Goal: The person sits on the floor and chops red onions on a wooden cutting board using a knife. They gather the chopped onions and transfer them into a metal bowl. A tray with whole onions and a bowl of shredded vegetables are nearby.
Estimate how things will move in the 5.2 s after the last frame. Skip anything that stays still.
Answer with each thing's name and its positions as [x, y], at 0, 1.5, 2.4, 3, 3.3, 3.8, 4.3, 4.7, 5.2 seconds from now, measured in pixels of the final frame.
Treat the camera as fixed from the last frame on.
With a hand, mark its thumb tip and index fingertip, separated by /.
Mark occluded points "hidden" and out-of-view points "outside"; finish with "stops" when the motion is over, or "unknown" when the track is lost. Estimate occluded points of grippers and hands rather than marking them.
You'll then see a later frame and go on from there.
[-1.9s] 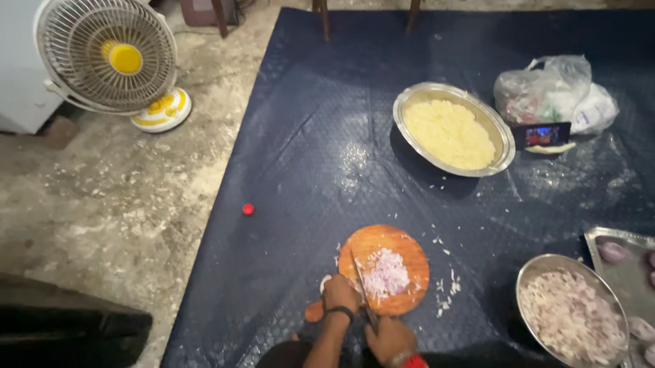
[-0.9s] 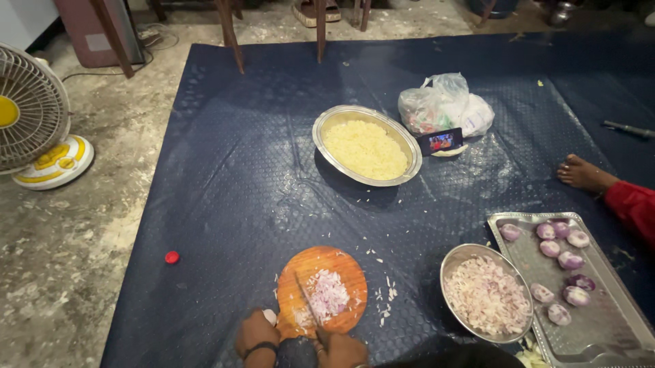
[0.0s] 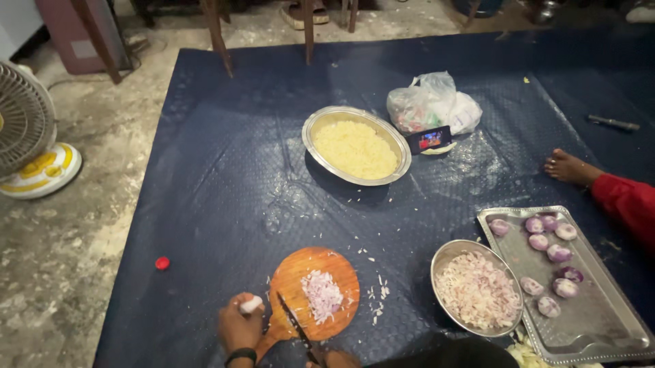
kitchen knife with black handle: [298, 327] [295, 332] [309, 317] [317, 313] [310, 313] [300, 305] [305, 313] [306, 316] [300, 310]
peeled red onion half: [251, 305] [256, 309] [264, 309] [296, 318] [302, 318] [297, 317] [299, 316] [300, 317] [294, 310]
left hand: [259, 307]/[253, 301] [261, 312]/[251, 299] [269, 317]/[262, 304] [301, 322]/[294, 313] [299, 313]/[288, 318] [297, 313]/[287, 318] [294, 310]/[287, 316] [298, 310]/[288, 315] [291, 304]/[281, 310]
right hand: [308, 359]/[312, 345] [302, 355]/[309, 341] [321, 351]/[327, 341] [328, 349]/[335, 343] [317, 354]/[318, 332] [309, 342]/[312, 328] [313, 349]/[314, 330] [317, 343]/[320, 338] [310, 336]/[308, 329]

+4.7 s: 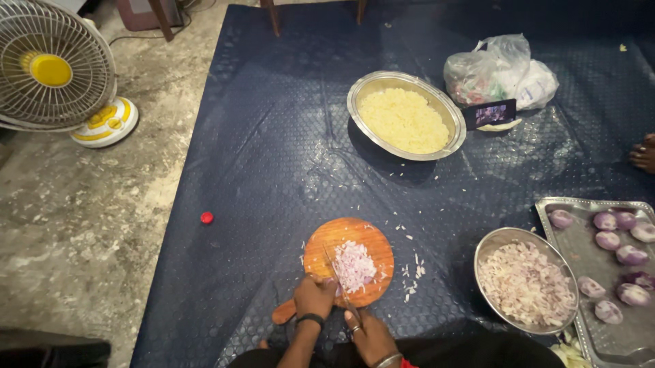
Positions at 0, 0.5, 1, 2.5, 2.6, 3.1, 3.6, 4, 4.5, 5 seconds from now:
kitchen knife with black handle: [340, 286] [335, 280] [338, 294] [334, 299] [335, 299] [332, 293] [330, 290] [333, 295] [328, 289] [328, 287]
left hand: [332, 279]/[322, 283] [326, 273]/[316, 278] [326, 278]/[317, 283] [326, 281]/[319, 283] [324, 281]/[319, 283] [324, 283]/[323, 280] [324, 288]/[325, 289] [320, 284]/[321, 287] stops
right hand: [349, 314]/[351, 309] [343, 306]/[341, 299] [348, 325]/[350, 320] [342, 318]/[345, 317] [340, 318]/[344, 319] [339, 321]/[343, 320] [337, 317]/[342, 323] [339, 326]/[341, 331] [335, 319]/[339, 320] [333, 318]/[339, 331]

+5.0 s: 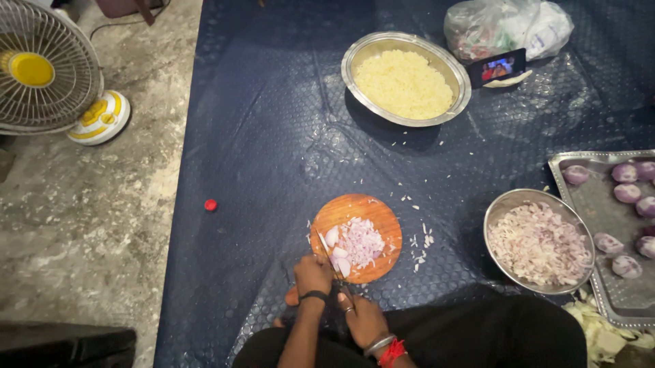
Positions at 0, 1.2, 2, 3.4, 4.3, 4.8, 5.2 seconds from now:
kitchen knife with black handle: [334, 266] [349, 261] [348, 260] [352, 257] [353, 252] [355, 248] [360, 250]
peeled red onion half: [333, 259] [332, 254] [334, 251] [327, 227] stops
left hand: [324, 263]/[325, 265] [332, 265]/[325, 263] [334, 258]/[334, 254] [340, 252]/[343, 252] [340, 241]/[346, 241] [354, 250]/[353, 254] [334, 250]/[329, 252]
right hand: [341, 296]/[349, 307] [361, 291]/[361, 314] [362, 286]/[354, 309] [365, 285]/[355, 307] [368, 278]/[356, 303] [367, 274]/[356, 300] [371, 280]/[367, 277]

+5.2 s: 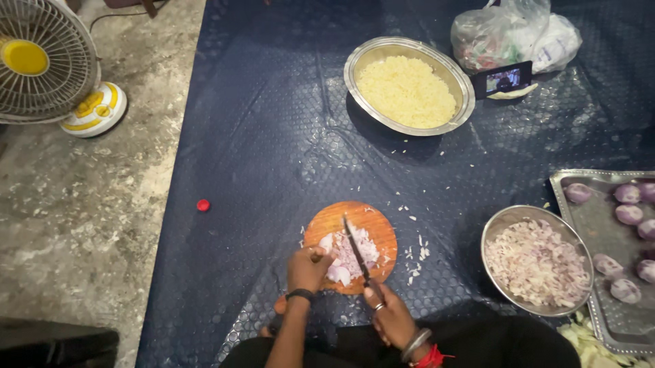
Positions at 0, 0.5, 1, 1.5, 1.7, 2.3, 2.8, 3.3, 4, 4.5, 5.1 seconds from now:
kitchen knife with black handle: [359, 259] [349, 264] [354, 266] [338, 251] [343, 262] [335, 258] [339, 267] [339, 266] [335, 260] [334, 260] [336, 271]
peeled red onion half: [336, 268] [337, 270] [321, 275] [307, 267] [312, 265] [318, 273] [310, 275] [302, 277] [291, 277] [299, 276] [300, 275]
left hand: [332, 257]/[326, 259] [346, 289]/[328, 238] [336, 273]/[337, 250] [330, 266]/[334, 259] [330, 265]/[331, 266] [329, 273]/[331, 272] [329, 269]/[330, 270] [330, 268]/[330, 269] [329, 280]/[334, 266] [329, 276]/[329, 275] [328, 276]/[328, 276]
right hand: [369, 291]/[365, 287] [360, 293]/[360, 282] [362, 295]/[361, 286] [352, 281]/[361, 278] [357, 298]/[359, 287] [352, 293]/[361, 289] [352, 310]/[363, 302] [352, 308]/[353, 295] [345, 296]/[347, 284] [345, 298]/[350, 288] [343, 307]/[356, 302]

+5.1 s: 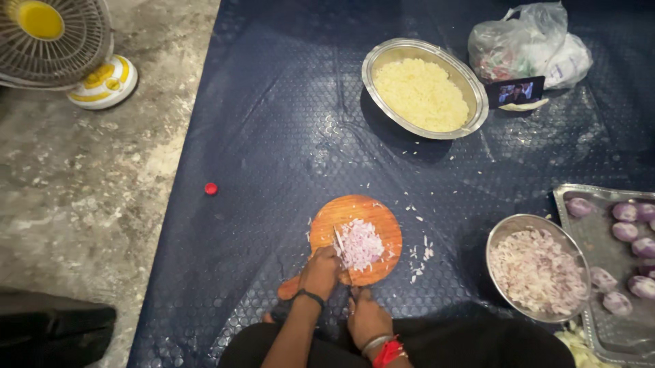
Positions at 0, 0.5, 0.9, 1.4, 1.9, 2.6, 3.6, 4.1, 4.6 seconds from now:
kitchen knife with black handle: [344, 262] [341, 249] [361, 269] [380, 273] [354, 257] [351, 260] [338, 244] [341, 256] [342, 265]
left hand: [336, 266]/[336, 266] [338, 265]/[339, 261] [338, 263]/[347, 238] [339, 276]/[339, 259] [339, 271]/[340, 266] [334, 274]/[337, 268] [338, 270]/[339, 270] [337, 271]/[339, 267] [337, 271]/[335, 256]
right hand: [349, 297]/[361, 294] [350, 282]/[351, 274] [371, 296]/[385, 290] [407, 310]/[418, 298] [366, 289]/[365, 273] [365, 298]/[372, 286] [349, 279]/[354, 278] [350, 295]/[355, 283] [351, 302]/[357, 291]

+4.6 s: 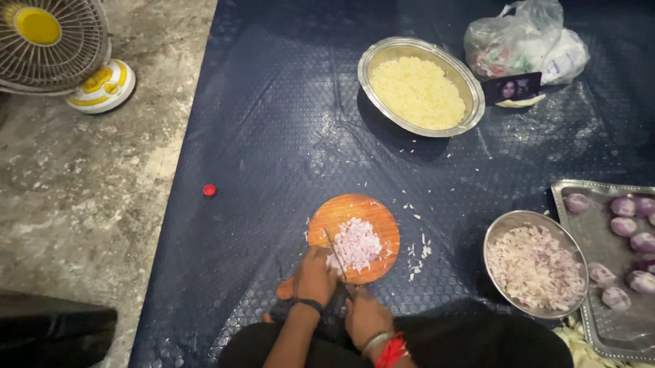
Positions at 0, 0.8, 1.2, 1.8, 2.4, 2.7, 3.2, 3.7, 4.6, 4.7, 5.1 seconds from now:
kitchen knife with black handle: [339, 265] [342, 253] [342, 259] [343, 260] [347, 254] [346, 254] [348, 257] [350, 258] [353, 255] stops
left hand: [333, 270]/[331, 255] [320, 278]/[307, 261] [319, 279]/[313, 265] [322, 284]/[310, 257] [342, 277]/[323, 277] [337, 279]/[328, 271] [340, 295]/[320, 279] [334, 287]/[331, 282] [355, 280]/[336, 273] [347, 277]/[336, 270] [340, 269]/[339, 269]
right hand: [348, 301]/[354, 290] [354, 288]/[356, 279] [355, 294]/[364, 286] [356, 294]/[367, 289] [357, 291]/[369, 288] [359, 291]/[371, 289] [359, 292]/[372, 291] [362, 293]/[373, 292] [365, 292]/[377, 290] stops

